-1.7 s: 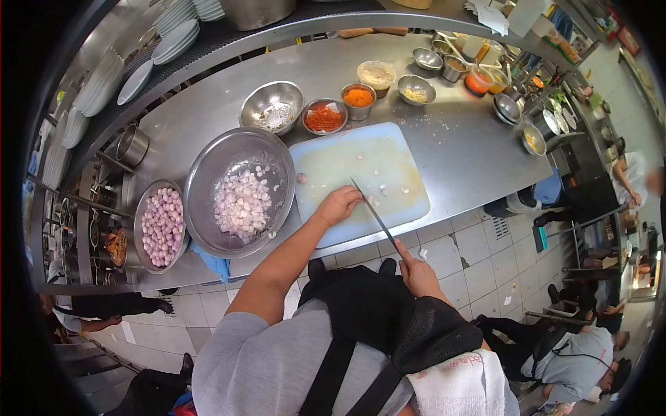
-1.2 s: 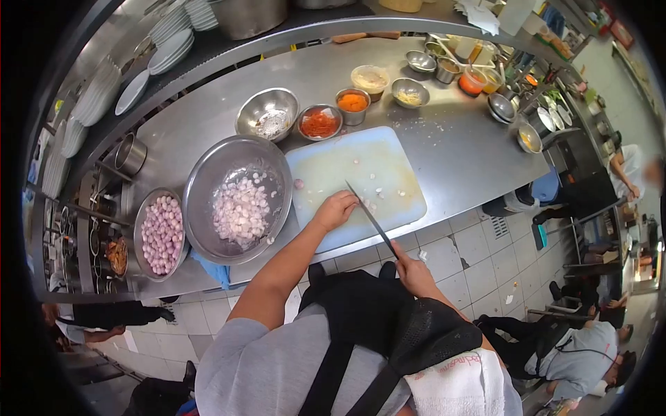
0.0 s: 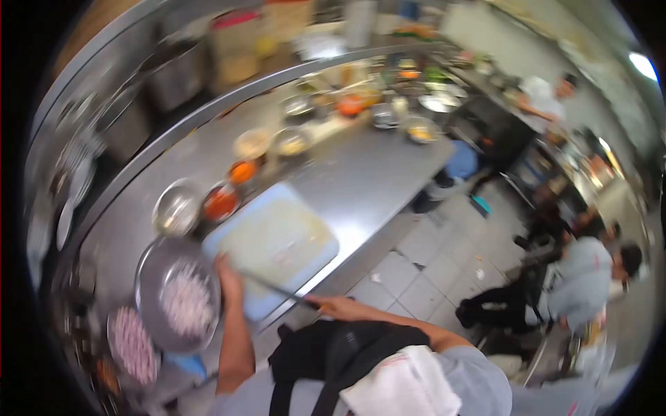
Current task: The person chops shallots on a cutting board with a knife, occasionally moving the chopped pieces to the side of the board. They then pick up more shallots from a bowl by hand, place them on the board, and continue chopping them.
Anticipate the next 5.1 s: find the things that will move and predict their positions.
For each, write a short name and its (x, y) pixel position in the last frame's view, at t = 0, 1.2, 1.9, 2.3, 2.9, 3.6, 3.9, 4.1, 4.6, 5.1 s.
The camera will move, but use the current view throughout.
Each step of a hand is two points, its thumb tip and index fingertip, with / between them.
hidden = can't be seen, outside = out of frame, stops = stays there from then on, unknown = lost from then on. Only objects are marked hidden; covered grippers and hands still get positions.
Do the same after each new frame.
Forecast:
chef's knife with yellow handle: (287, 294) (296, 270) (295, 280) (296, 280) (293, 280) (302, 278) (304, 277) (304, 282) (303, 271) (295, 273)
peeled purple shallot: (222, 255) (272, 269) (265, 269) (265, 268) (265, 269) (203, 248) (79, 264) (79, 285) (277, 282) (266, 279)
left hand: (231, 269)/(228, 251) (274, 272)/(268, 265) (269, 270)/(266, 266) (268, 268)/(267, 266) (267, 269)/(267, 266) (208, 245)/(195, 241) (73, 257)/(72, 260) (77, 277)/(78, 279) (287, 282)/(278, 278) (273, 281)/(268, 271)
right hand: (319, 308)/(306, 293) (314, 290)/(306, 266) (323, 303)/(312, 284) (326, 303)/(313, 284) (324, 301)/(310, 283) (330, 294)/(315, 277) (332, 288)/(315, 273) (338, 291)/(320, 278) (329, 287)/(315, 270) (322, 297)/(313, 277)

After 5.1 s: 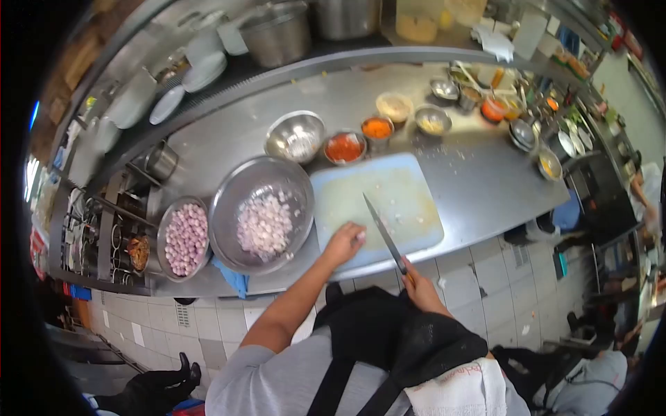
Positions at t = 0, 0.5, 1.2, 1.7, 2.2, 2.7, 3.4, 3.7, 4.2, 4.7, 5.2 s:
chef's knife with yellow handle: (390, 243) (383, 251) (381, 249) (376, 225) (372, 222) (372, 222) (372, 222) (372, 222) (373, 217) (381, 245) (377, 253)
peeled purple shallot: (361, 236) (357, 236) (353, 238) (350, 243) (346, 241) (345, 241) (346, 241) (347, 241) (347, 238) (349, 237) (352, 232)
left hand: (364, 241)/(365, 230) (360, 239)/(357, 230) (355, 242)/(353, 233) (350, 244)/(349, 237) (349, 247)/(345, 233) (347, 244)/(343, 235) (346, 245)/(342, 236) (351, 243)/(347, 234) (351, 243)/(347, 232) (351, 242)/(348, 232) (351, 239)/(352, 235)
right hand: (403, 277)/(406, 255) (397, 281)/(396, 258) (394, 281)/(395, 258) (389, 259)/(383, 236) (385, 252)/(386, 225) (373, 303)/(368, 301) (390, 296)/(383, 285) (338, 285)/(321, 239) (390, 247)/(388, 225) (393, 273)/(398, 265) (394, 286)/(392, 264)

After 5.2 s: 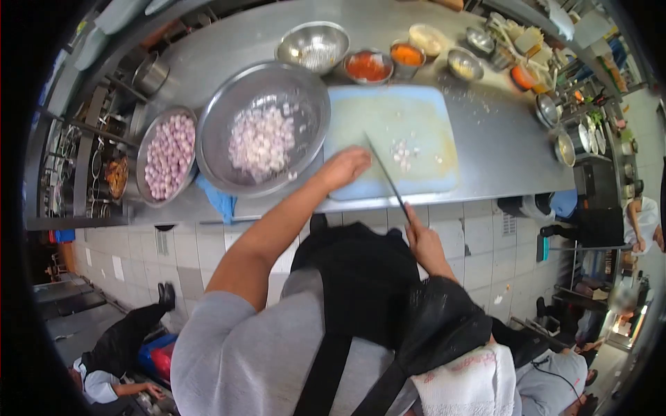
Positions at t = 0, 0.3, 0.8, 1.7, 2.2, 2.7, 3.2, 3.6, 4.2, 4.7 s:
chef's knife with yellow handle: (393, 187) (386, 186) (382, 186) (381, 184) (389, 180) (388, 178) (385, 182) (384, 181) (389, 189) (406, 175)
right hand: (407, 227)/(409, 203) (402, 225)/(402, 200) (400, 221)/(397, 195) (403, 216)/(402, 191) (404, 221)/(406, 199) (405, 223)/(406, 198) (404, 226)/(405, 199) (406, 227)/(405, 201) (410, 230)/(408, 205) (422, 227)/(426, 202)

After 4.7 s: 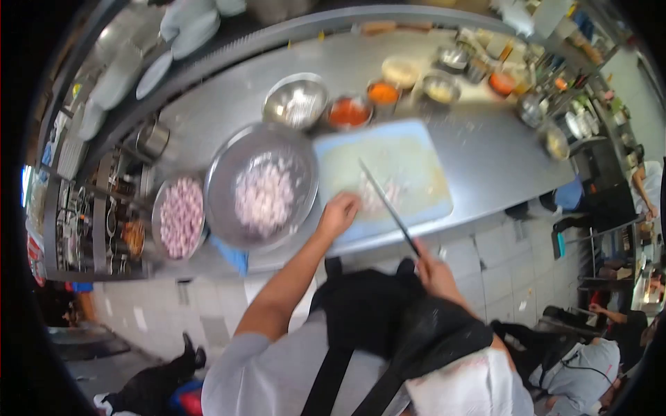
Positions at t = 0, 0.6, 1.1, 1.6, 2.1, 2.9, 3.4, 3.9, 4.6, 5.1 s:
chef's knife with yellow handle: (394, 213) (434, 217) (394, 211) (425, 237) (390, 238) (348, 238) (433, 200) (404, 225) (377, 232) (371, 182)
pile of chopped shallot pieces: (381, 194) (389, 187) (367, 197) (375, 201) (373, 205) (271, 190) (252, 212) hidden hidden hidden
left hand: (358, 204)/(360, 199) (390, 206)/(390, 184) (353, 189)/(342, 174) (381, 207)/(378, 187) (378, 195)/(374, 182) (247, 179)/(235, 164) (280, 173)/(278, 169) (343, 204)/(340, 196) (299, 151)/(286, 128) (190, 217)/(177, 208)
right hand: (417, 258)/(417, 234) (448, 257)/(452, 238) (413, 244)/(411, 226) (426, 256)/(422, 261) (394, 248)/(395, 255) (371, 261)/(378, 261) (442, 212)/(442, 220) (421, 237)/(421, 243) (403, 259)/(400, 259) (381, 212)/(379, 191)

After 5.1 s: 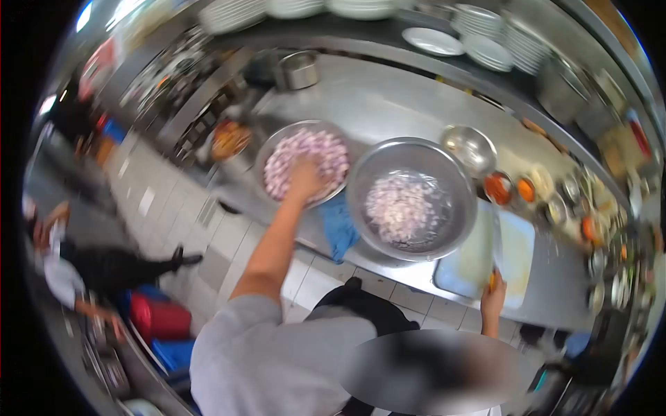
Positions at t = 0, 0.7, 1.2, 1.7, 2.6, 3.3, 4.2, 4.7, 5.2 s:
chef's knife with yellow handle: (495, 255) (488, 251) (486, 248) (488, 256) (494, 283) (485, 280) (490, 280) (488, 290) (482, 290)
handful of peeled shallots: hidden (308, 169) (304, 166) (285, 156) (475, 243) (483, 250) stops
left hand: (328, 174)/(319, 155) (320, 185)/(314, 159) (316, 175)/(314, 168) (301, 155)/(299, 150) (479, 253)/(483, 252) (494, 268)/(502, 253) (389, 166)/(389, 149) (323, 180)/(322, 159) (318, 177)/(321, 164)
right hand: (487, 281)/(496, 265) (486, 277)/(497, 263) (486, 277)/(493, 265) (484, 287)/(494, 272) (506, 323)/(513, 310) (499, 320)/(505, 308) (484, 312)/(493, 299) stops

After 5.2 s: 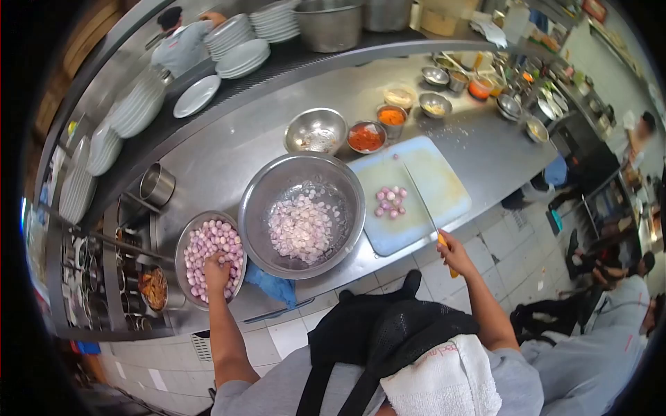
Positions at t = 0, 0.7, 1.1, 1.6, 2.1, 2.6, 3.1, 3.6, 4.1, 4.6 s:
chef's knife with yellow handle: (431, 218) (429, 217) (431, 219) (416, 216) (428, 212) (456, 204) (427, 195) (421, 196) (426, 196) (435, 197)
handful of peeled shallots: (219, 259) (204, 257) (368, 173) (398, 180) (396, 184) (396, 184) (396, 184) (396, 184) (396, 184) (391, 176)
left hand: (227, 262)/(221, 251) (213, 245)/(211, 241) (383, 165)/(380, 160) (407, 184)/(405, 170) (400, 237)/(398, 230) (362, 151)/(357, 145) (356, 149)/(351, 152) (346, 150)/(339, 156) (368, 165)/(368, 161) (411, 167)/(398, 154)
right hand: (437, 243)/(437, 226) (442, 243)/(440, 227) (456, 234)/(450, 220) (454, 228)/(445, 215) (464, 226)/(456, 216) (485, 217)/(480, 209) (471, 224)/(467, 206) (597, 171)/(610, 174) (468, 205)/(466, 188) (471, 215)/(468, 199)

